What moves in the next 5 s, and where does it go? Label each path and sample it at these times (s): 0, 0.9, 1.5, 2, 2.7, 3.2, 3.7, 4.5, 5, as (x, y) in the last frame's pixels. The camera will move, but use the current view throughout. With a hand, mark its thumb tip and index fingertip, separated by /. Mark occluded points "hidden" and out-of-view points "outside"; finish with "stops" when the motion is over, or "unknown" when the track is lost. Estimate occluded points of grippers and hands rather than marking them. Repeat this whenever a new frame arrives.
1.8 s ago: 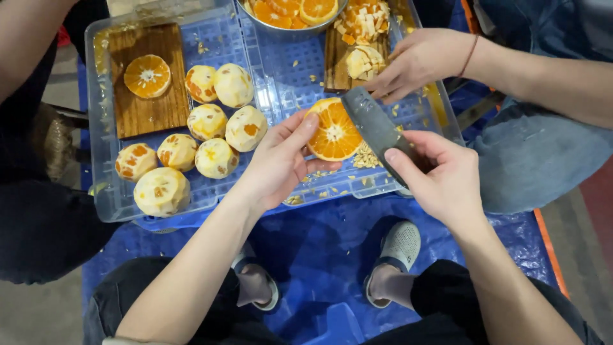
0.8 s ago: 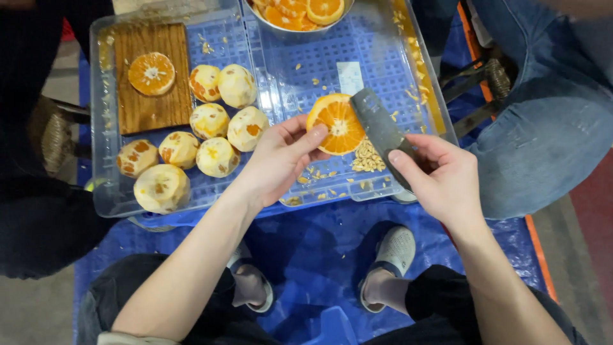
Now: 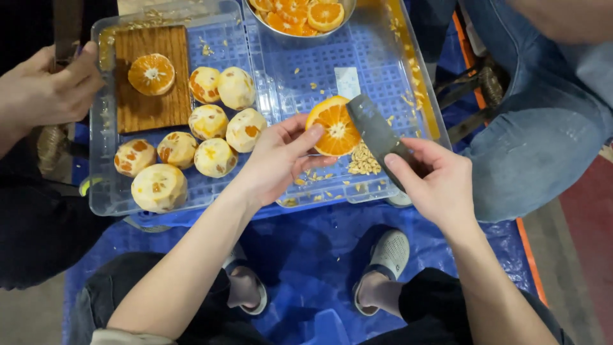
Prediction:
knife with red handle: (398, 161) (404, 165) (399, 166) (393, 185) (400, 169) (405, 167) (402, 169) (405, 168) (399, 169)
large orange slice with white pith: (334, 127) (338, 132) (338, 136) (322, 116) (343, 128) (322, 108) (323, 108) (322, 121) (318, 121)
left hand: (319, 126)/(327, 119) (326, 130)/(334, 123) (327, 135)/(334, 126) (318, 133)/(313, 116) (330, 140)/(329, 124) (313, 135)/(312, 108) (314, 139)/(316, 110) (324, 140)/(321, 119) (325, 135)/(323, 118)
right hand: (390, 161)/(402, 145) (395, 164)/(401, 149) (388, 165)/(396, 149) (382, 186)/(388, 172) (383, 167)/(394, 151) (399, 168)/(408, 150) (396, 168)/(403, 151) (399, 165)/(407, 152) (392, 167)/(397, 151)

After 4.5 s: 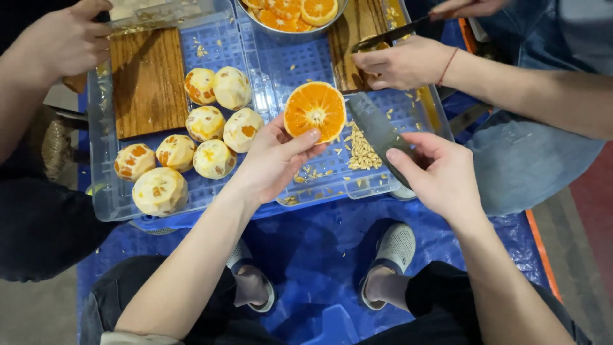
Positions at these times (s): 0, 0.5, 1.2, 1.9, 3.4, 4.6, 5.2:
knife with red handle: (400, 158) (394, 159) (395, 158) (396, 161) (415, 148) (374, 201) (365, 240)
large orange slice with white pith: (315, 113) (310, 113) (308, 125) (306, 118) hidden hidden hidden
small peeled orange: hidden hidden hidden hidden hidden outside (20, 327)
left hand: (317, 132)/(315, 111) (317, 127)/(316, 110) (321, 134)/(316, 110) (320, 133)/(307, 102) (138, 211)/(137, 191) unknown
right hand: (394, 155)/(402, 141) (387, 157)/(392, 140) (389, 159)/(395, 142) (389, 162)/(396, 143) (408, 152)/(417, 135) (356, 196)/(361, 156) (353, 224)/(343, 192)

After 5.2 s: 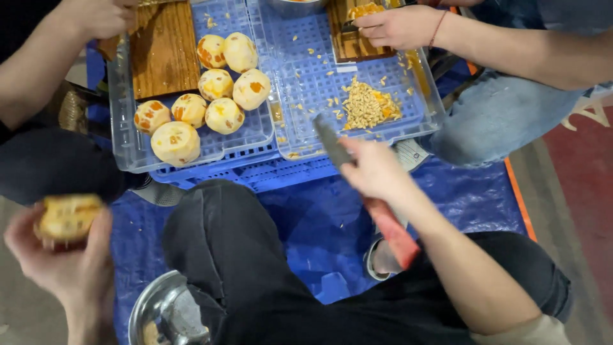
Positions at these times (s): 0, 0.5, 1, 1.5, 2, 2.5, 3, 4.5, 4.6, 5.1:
knife with red handle: (360, 182) (350, 160) (371, 162) (370, 153) (362, 151) (349, 148) (347, 152) (352, 154) (351, 152) (340, 154)
small peeled orange: (69, 218) (309, 48) (312, 91) (314, 102) stops
left hand: (101, 217)/(39, 212) (329, 75)/(308, 20) (325, 107)/(313, 67) (324, 119)/(318, 82) (324, 105)/(316, 83) (318, 105)/(313, 86) stops
right hand: (350, 166)/(341, 141) (341, 144)/(331, 122) (359, 146)/(366, 125) (365, 135)/(372, 119) (362, 152)/(363, 134) (350, 160)/(348, 138) (343, 159)/(342, 140) (352, 164)/(353, 146) (350, 164)/(350, 146) (341, 165)/(341, 147)

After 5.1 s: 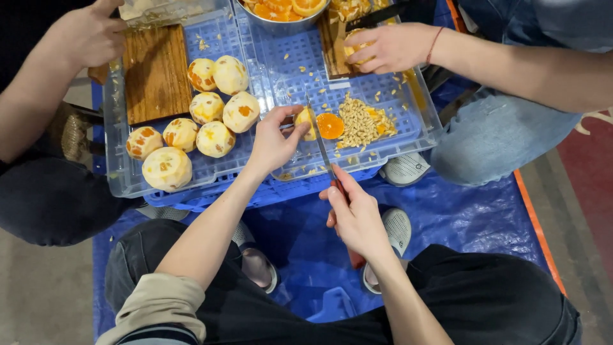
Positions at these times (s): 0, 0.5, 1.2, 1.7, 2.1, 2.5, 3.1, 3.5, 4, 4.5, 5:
knife with red handle: (332, 177) (329, 169) (322, 163) (351, 194) (336, 187) (338, 178) (331, 178) (325, 168) (324, 173) (317, 149) (320, 163)
right hand: (333, 190)/(333, 169) (325, 178)/(325, 160) (317, 166)/(316, 154) (355, 197)/(351, 183) (335, 192)/(334, 177) (338, 189)/(337, 169) (332, 192)/(332, 171) (324, 177)/(325, 161) (325, 188)/(325, 172) (314, 154)/(317, 143) (324, 162)/(319, 150)

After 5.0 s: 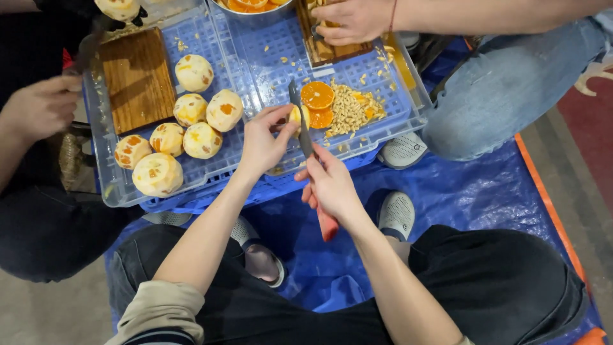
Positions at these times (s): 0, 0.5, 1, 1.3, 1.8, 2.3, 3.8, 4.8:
knife with red handle: (310, 158) (306, 155) (311, 171) (338, 194) (386, 135) (393, 129) (397, 116) (383, 111)
small peeled orange: (296, 118) (295, 119) (279, 117) (273, 120) (283, 123) stops
small round orange slice: (317, 95) (317, 95) (317, 95) (317, 95) (317, 95) (317, 95) hidden (309, 108)
small orange slice with pale rim: hidden hidden (302, 124) (302, 124) (315, 121) (308, 115) hidden (304, 140)
left hand: (298, 124)/(293, 107) (295, 123)/(290, 107) (288, 113)/(282, 100) (273, 112)/(276, 95) (323, 138)/(323, 106) (312, 137)/(311, 98) (329, 126)/(323, 106) (309, 105)/(303, 96)
right hand: (313, 157)/(308, 146) (306, 155)/(305, 147) (308, 174)/(308, 161) (340, 189)/(336, 174) (387, 131)/(378, 114) (396, 126)/(382, 112) (388, 115)/(384, 111) (374, 111)/(376, 103)

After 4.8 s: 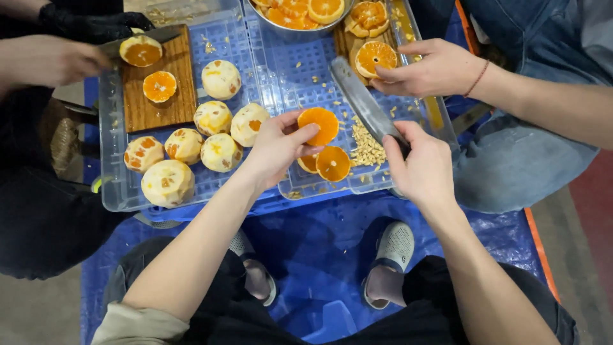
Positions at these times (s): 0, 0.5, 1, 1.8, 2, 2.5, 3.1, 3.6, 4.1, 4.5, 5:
knife with red handle: (397, 142) (392, 161) (383, 165) (418, 150) (414, 151) (394, 151) (393, 152) (399, 156) (400, 159) (397, 160) (391, 161)
small round orange slice: (332, 163) (332, 163) (332, 163) (332, 163) (332, 163) (349, 184) (308, 123) (295, 99) (306, 100) (303, 101) (301, 104)
small round orange slice: (318, 126) (320, 121) (321, 116) (298, 14) hidden hidden hidden hidden hidden hidden hidden
left hand: (320, 125)/(313, 112) (320, 124)/(311, 106) (317, 120)/(311, 104) (286, 30)/(276, 11) (298, 49)/(291, 31) (335, 183)/(326, 147) (310, 111)/(304, 108) (305, 105)/(296, 103) (308, 108)/(297, 102) (306, 108)/(297, 103) (305, 109)/(296, 106)
right hand: (387, 141)/(390, 132) (377, 155)/(379, 146) (376, 155)/(371, 146) (410, 149)/(411, 139) (408, 154)/(408, 143) (383, 150)/(390, 138) (384, 149)/(383, 136) (379, 151)/(388, 148) (379, 150)/(389, 147) (377, 150)/(386, 149) (369, 150)/(378, 147)

